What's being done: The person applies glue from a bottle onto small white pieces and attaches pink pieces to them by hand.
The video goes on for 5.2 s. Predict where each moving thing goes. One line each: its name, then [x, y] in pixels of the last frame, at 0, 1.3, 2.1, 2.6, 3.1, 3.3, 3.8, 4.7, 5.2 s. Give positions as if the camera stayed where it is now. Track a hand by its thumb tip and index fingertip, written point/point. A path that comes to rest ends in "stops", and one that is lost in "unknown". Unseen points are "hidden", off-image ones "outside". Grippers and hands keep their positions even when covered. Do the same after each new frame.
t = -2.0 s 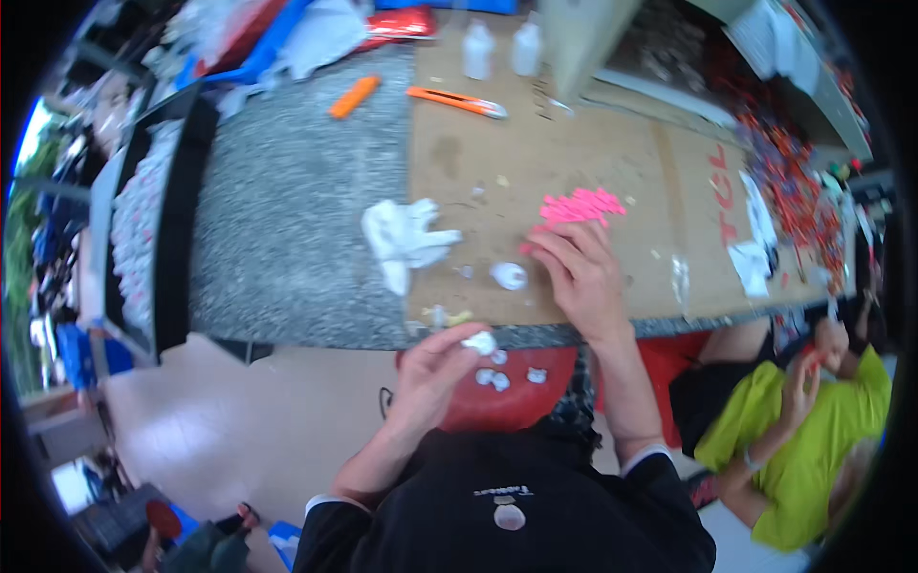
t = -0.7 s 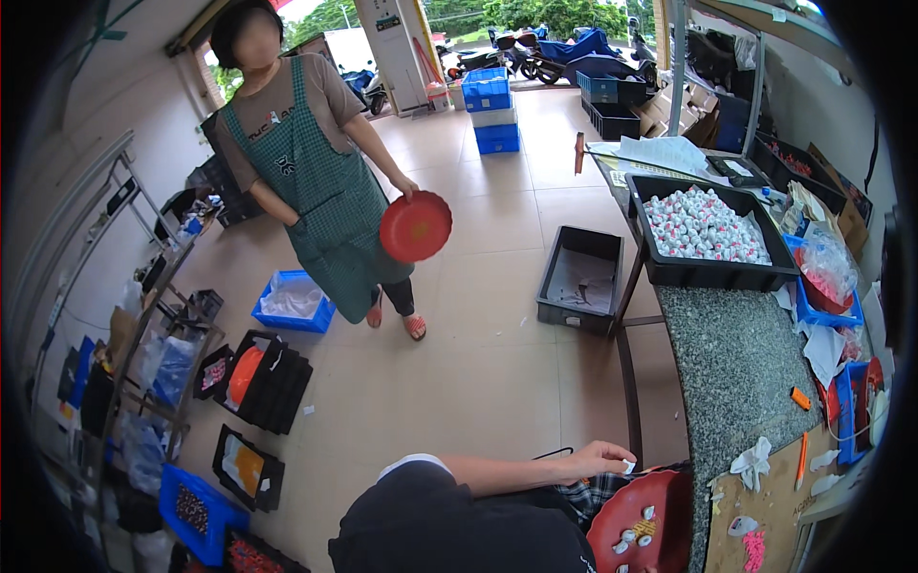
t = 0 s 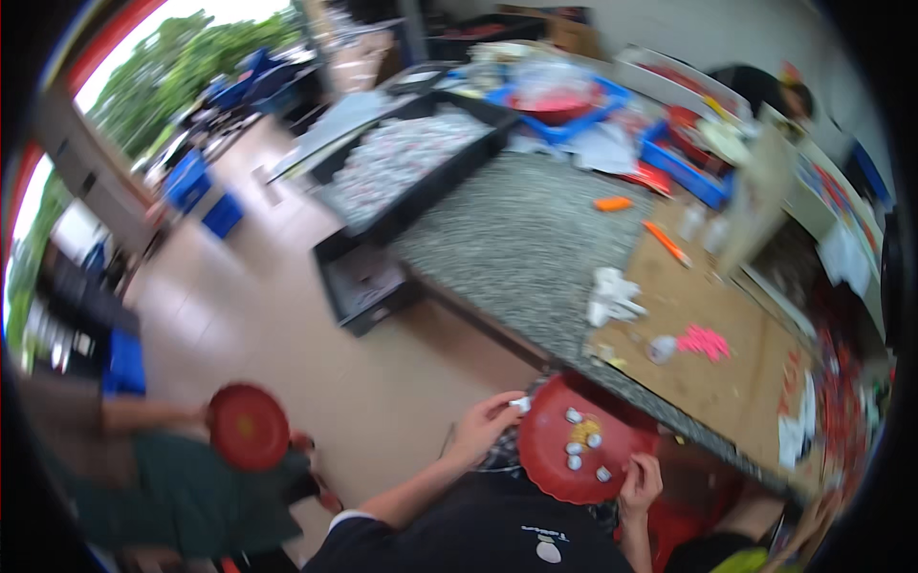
small translucent glue bottle: [661, 348] [661, 348] [661, 348] [661, 348] [661, 348] [661, 348] [675, 354] [735, 397] [749, 402]
red scalloped plate: [585, 441] [548, 463] stops
small white plastic piece: [521, 405] [589, 419] [593, 420] [595, 426] [593, 429] [580, 437] [591, 437] [611, 428] [623, 421]
left hand: [517, 409]/[523, 396] [571, 417]/[584, 409] [578, 435]/[586, 414] [578, 438]/[592, 421] [577, 442]/[593, 422] [568, 445]/[579, 432] [574, 441]/[581, 428] [769, 244]/[767, 240] [720, 329]/[722, 334]
right hand: [632, 464]/[633, 458] [763, 326]/[761, 318] [602, 432]/[606, 420] [602, 436]/[604, 427] [598, 442]/[604, 432] [599, 442]/[607, 430] [665, 361]/[680, 347] [723, 392]/[739, 385] [740, 398]/[756, 385]

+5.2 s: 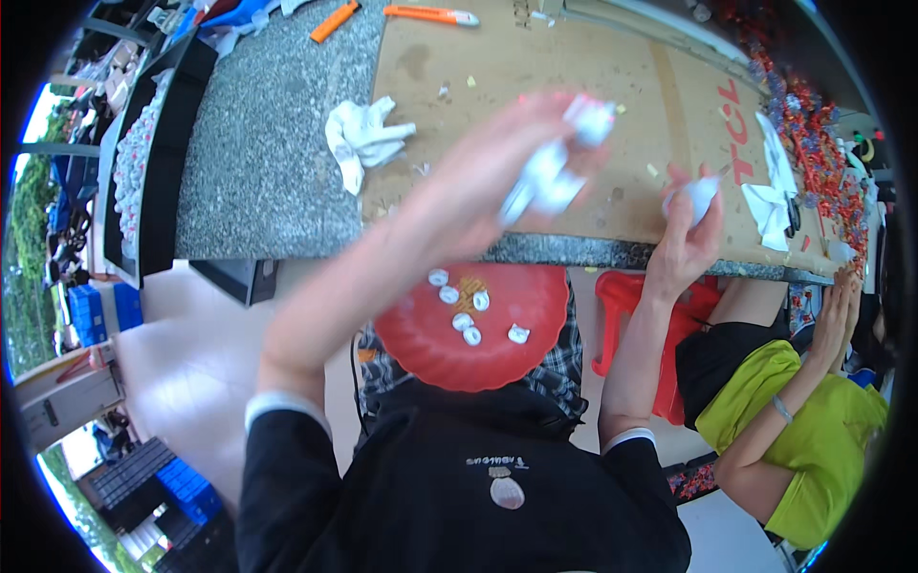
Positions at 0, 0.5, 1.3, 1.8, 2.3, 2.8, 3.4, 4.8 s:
small translucent glue bottle: [696, 199] [540, 286] [558, 308] [544, 319] [546, 319] [546, 315] [523, 198] [483, 171]
handful of small white pieces: [545, 179] [452, 338] [444, 326] [445, 329] [449, 330] [443, 325] [436, 325] [448, 322]
small white plastic piece: [591, 120] [475, 292] [465, 273] [465, 276] [469, 275] [460, 270] [454, 274] [469, 272]
left hand: [578, 105]/[594, 107] [456, 290]/[490, 270] [455, 282]/[472, 252] [456, 288]/[470, 255] [460, 288]/[474, 254] [453, 282]/[464, 247] [443, 279]/[463, 260] [459, 277]/[478, 257]
right hand: [678, 194]/[699, 168] [517, 288]/[531, 246] [522, 319]/[549, 274] [513, 330]/[535, 286] [516, 328]/[533, 286] [516, 325]/[534, 284] [511, 210]/[522, 177] [572, 175]/[577, 169]

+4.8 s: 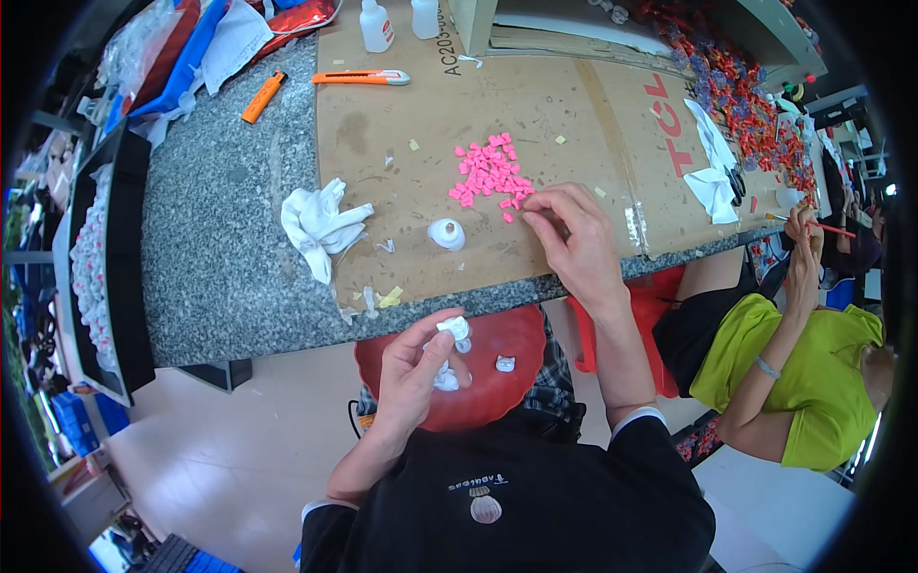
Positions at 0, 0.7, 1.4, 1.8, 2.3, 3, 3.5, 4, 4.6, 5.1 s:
small translucent glue bottle: [448, 233] [448, 233] [448, 233] [448, 233] [534, 295] [526, 353] [516, 353] [519, 350] [477, 248] [449, 240]
small white plastic piece: [453, 328] [472, 336] [473, 341] [446, 326] hidden hidden hidden hidden hidden hidden
small white plastic piece: hidden hidden hidden hidden [442, 354] [436, 340] [436, 337] [431, 335] [438, 341] [440, 341]
tiny pink piece: [518, 206] [485, 346] [485, 339] [455, 329] hidden hidden hidden hidden hidden hidden
left hand: [446, 336]/[458, 312] [468, 348]/[468, 322] [473, 352]/[471, 330] [446, 337]/[442, 325] [432, 356]/[454, 333] [439, 354]/[428, 312] [439, 350]/[433, 321] [434, 348]/[427, 319] [435, 351]/[436, 327] [439, 351]/[441, 326]
right hand: [529, 216]/[533, 209] [496, 342]/[496, 321] [492, 344]/[493, 335] [487, 281]/[497, 246] [514, 313]/[525, 270] [504, 369]/[508, 328] [499, 367]/[502, 330] [503, 363]/[505, 327] [473, 267]/[474, 233] [518, 225]/[519, 214]

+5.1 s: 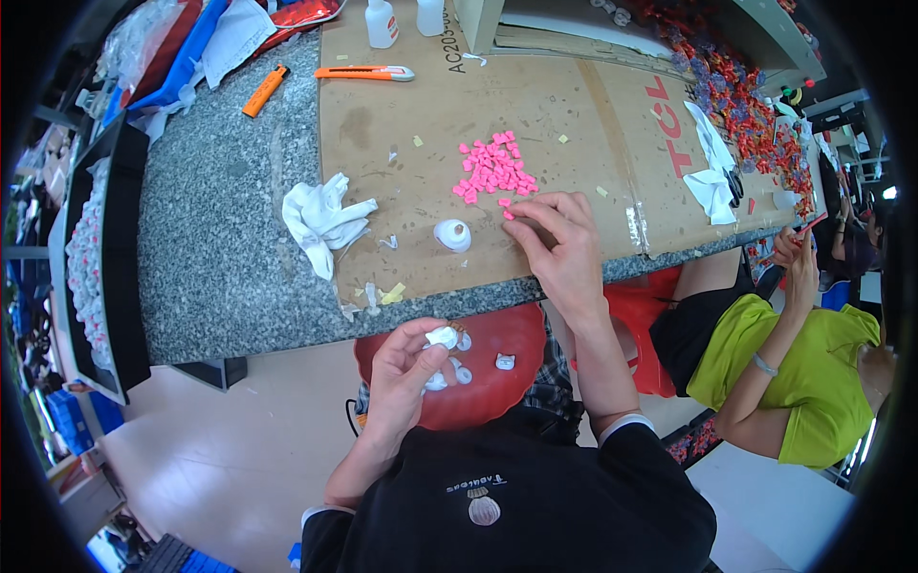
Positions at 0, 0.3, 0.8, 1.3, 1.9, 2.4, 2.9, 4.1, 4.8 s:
small translucent glue bottle: [453, 235] [453, 235] [453, 235] [453, 235] [453, 235] [470, 229] [516, 241] [530, 352] [556, 356]
handful of small white pieces: [436, 381] [439, 373] [417, 371] hidden hidden hidden hidden hidden hidden
small white plastic piece: [442, 338] [442, 334] [450, 337] [454, 336] [412, 335] hidden hidden hidden hidden
tiny pink piece: [509, 215] [479, 301] [459, 337] [463, 342] hidden hidden hidden hidden hidden
left hand: [441, 348]/[443, 322] [446, 347]/[436, 319] [455, 350]/[441, 327] [461, 353]/[454, 317] [419, 342]/[407, 324] [428, 331]/[430, 318] [416, 351]/[427, 330] [432, 375]/[444, 340] [316, 234]/[297, 207]
right hand: [521, 222]/[522, 211] [492, 304]/[495, 291] [472, 345]/[473, 330] [476, 346]/[471, 331] [481, 318]/[494, 283] [467, 238]/[470, 213] [503, 246]/[508, 217] [511, 371]/[518, 329] [540, 375]/[546, 328]

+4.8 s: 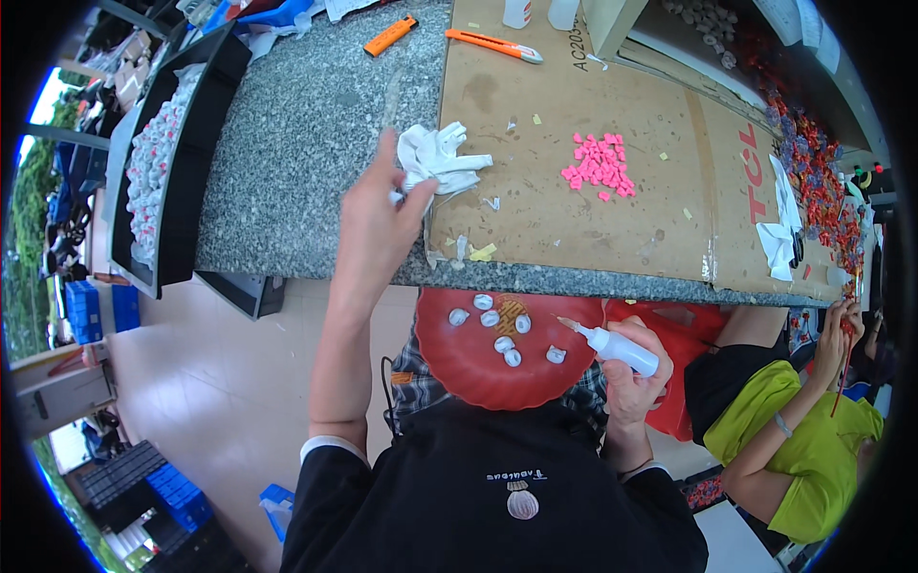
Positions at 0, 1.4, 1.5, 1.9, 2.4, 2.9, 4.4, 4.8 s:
small translucent glue bottle: [621, 350] [593, 339] [593, 339] [587, 340] [592, 336] [607, 318] [547, 215] [547, 215]
crumpled white cloth: [436, 159] [430, 128] stops
small white plastic piece: hidden [500, 296] [504, 298] [508, 299] [507, 300] [502, 302] [528, 315] [527, 307]
small white plastic piece: hidden [467, 303] [470, 304] [472, 307] [471, 308] [470, 309] [487, 324] [495, 326]
left hand: [421, 175]/[406, 146] [501, 309]/[498, 272] [504, 314]/[503, 276] [508, 319]/[506, 284] [508, 318]/[505, 285] [506, 316]/[501, 283] [531, 330]/[528, 297] [528, 325]/[534, 287]
right hand: [600, 366]/[613, 325] [561, 353]/[582, 311] [561, 355]/[582, 312] [560, 350]/[577, 312] [566, 345]/[582, 309] [580, 330]/[602, 291] [553, 318]/[555, 301] [549, 319]/[550, 304]

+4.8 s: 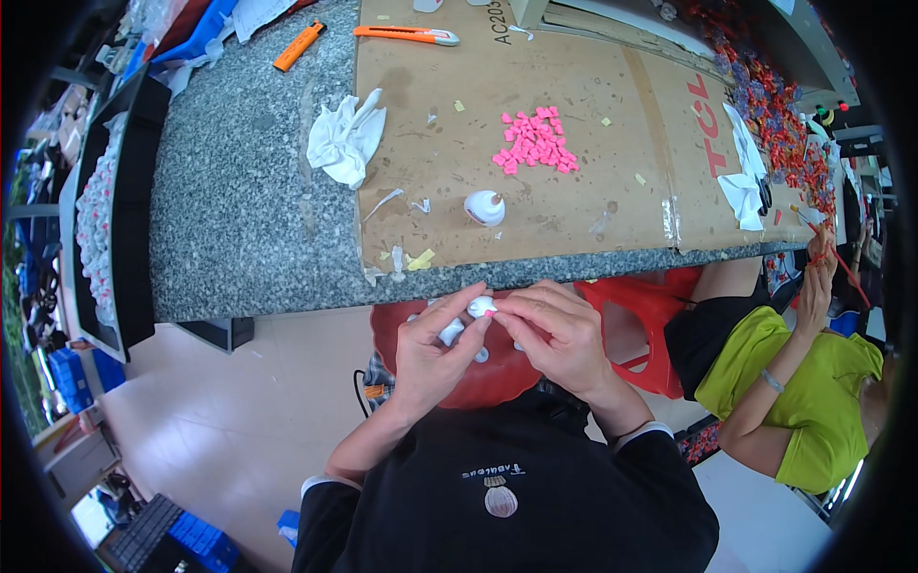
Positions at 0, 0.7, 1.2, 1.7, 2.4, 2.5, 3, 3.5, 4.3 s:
small translucent glue bottle: [485, 208] [488, 206] [576, 318] [558, 342] [555, 338] [557, 336] [557, 335] [531, 248] [474, 212]
small white plastic piece: [450, 332] [471, 340] [472, 326] [465, 313] stops
left hand: [486, 325]/[484, 285] [494, 325]/[494, 298] [465, 337]/[478, 305] [449, 318]/[462, 288] unknown
right hand: [504, 317]/[502, 302] [499, 224]/[508, 191] [554, 334]/[561, 293] [533, 355]/[545, 315] [533, 349]/[542, 312] [533, 348]/[543, 310] [536, 346]/[545, 310] [520, 264]/[526, 228] [517, 179]/[523, 172]

